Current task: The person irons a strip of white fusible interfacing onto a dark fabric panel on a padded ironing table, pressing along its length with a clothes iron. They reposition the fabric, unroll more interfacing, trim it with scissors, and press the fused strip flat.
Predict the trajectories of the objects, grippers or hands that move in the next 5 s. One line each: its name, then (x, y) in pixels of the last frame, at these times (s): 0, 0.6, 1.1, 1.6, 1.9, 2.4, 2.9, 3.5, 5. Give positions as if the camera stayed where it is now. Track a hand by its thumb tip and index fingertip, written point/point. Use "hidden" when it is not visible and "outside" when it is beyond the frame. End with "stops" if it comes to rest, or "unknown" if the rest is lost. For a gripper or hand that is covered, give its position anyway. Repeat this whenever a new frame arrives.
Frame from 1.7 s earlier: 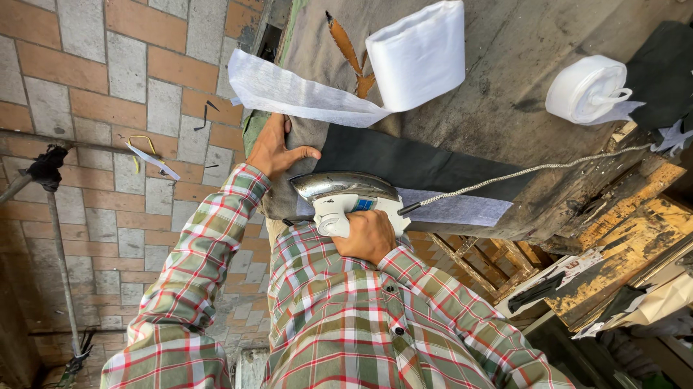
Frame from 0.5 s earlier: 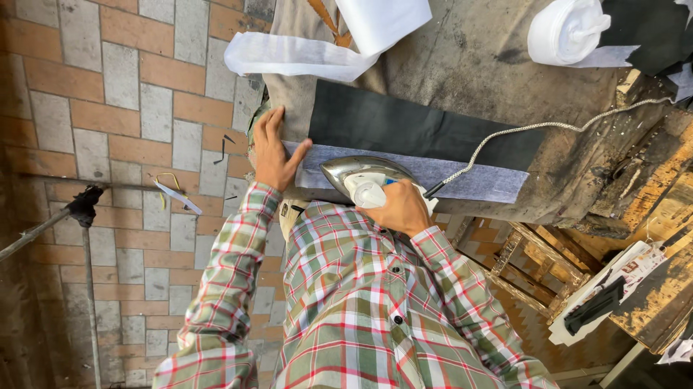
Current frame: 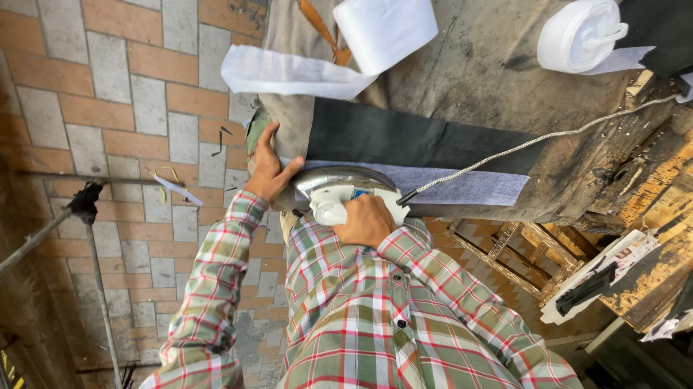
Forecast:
white clothes iron: (349, 191) (345, 191) (373, 185) (367, 183) (364, 178) (405, 184) (429, 179) (420, 173) (485, 194)
left hand: (297, 158)/(273, 125) (298, 160)/(270, 122) (294, 149)/(263, 110) (291, 157)/(263, 122) (288, 151)/(257, 111) (308, 149)/(307, 117) (353, 166)/(346, 135) (351, 163)/(346, 131) (337, 172)/(335, 144)
right hand: (332, 219)/(343, 216) (327, 222)/(342, 212) (355, 210)/(365, 201) (356, 207)/(365, 202) (352, 199)/(360, 193) (401, 211)/(406, 205) (418, 204)/(428, 197) (412, 193)/(417, 187) (483, 211)/(486, 207)

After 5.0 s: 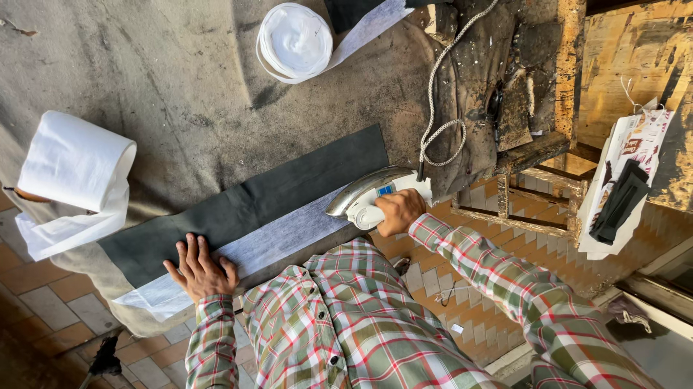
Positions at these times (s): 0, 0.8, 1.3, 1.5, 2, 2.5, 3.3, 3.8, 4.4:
white clothes iron: (379, 196) (433, 107) (459, 32) (456, 33) (455, 59) stops
dark fabric panel with white interfacing: (254, 212) (254, 212) (254, 212) (254, 212) (260, 208) (260, 205) (257, 239) (190, 268) (94, 344)
left hand: (221, 257)/(201, 237) (173, 259)/(133, 255) (162, 278)/(126, 277) (152, 268)/(124, 274) (148, 260)/(105, 262) (143, 255)/(121, 257) (135, 272)/(119, 270) (137, 268)/(122, 269) (110, 284)/(98, 283)
right hand: (385, 215)/(386, 209) (453, 55)/(452, 75) outside outside (385, 128)/(397, 111) (363, 157)/(380, 135) (366, 259)/(360, 234) (493, 168)/(501, 181) (446, 205)/(433, 195)

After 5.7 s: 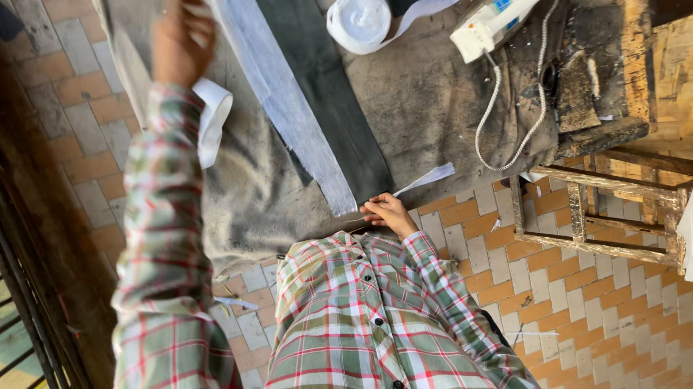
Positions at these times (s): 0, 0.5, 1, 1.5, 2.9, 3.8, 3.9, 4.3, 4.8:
narrow white interfacing scrap: (417, 183) (393, 191) (405, 201) (409, 227) (248, 127) (252, 128) (251, 128) (252, 131) (243, 119)
left hand: (211, 11)/outside (307, 181)/(301, 158) (369, 222)/(360, 204) (406, 240)/(407, 204) (317, 184)/(309, 187) (313, 179)/(295, 180) (314, 179)/(295, 180) (316, 178)/(293, 175) (314, 186)/(308, 176)
right hand: (366, 199)/(370, 197) (387, 214)/(382, 192) (413, 197)/(414, 193) (425, 220)/(424, 214) (267, 140)/(275, 120) (260, 134)/(271, 120) (260, 135)/(272, 121) (260, 134)/(271, 122) (257, 116)/(264, 112)

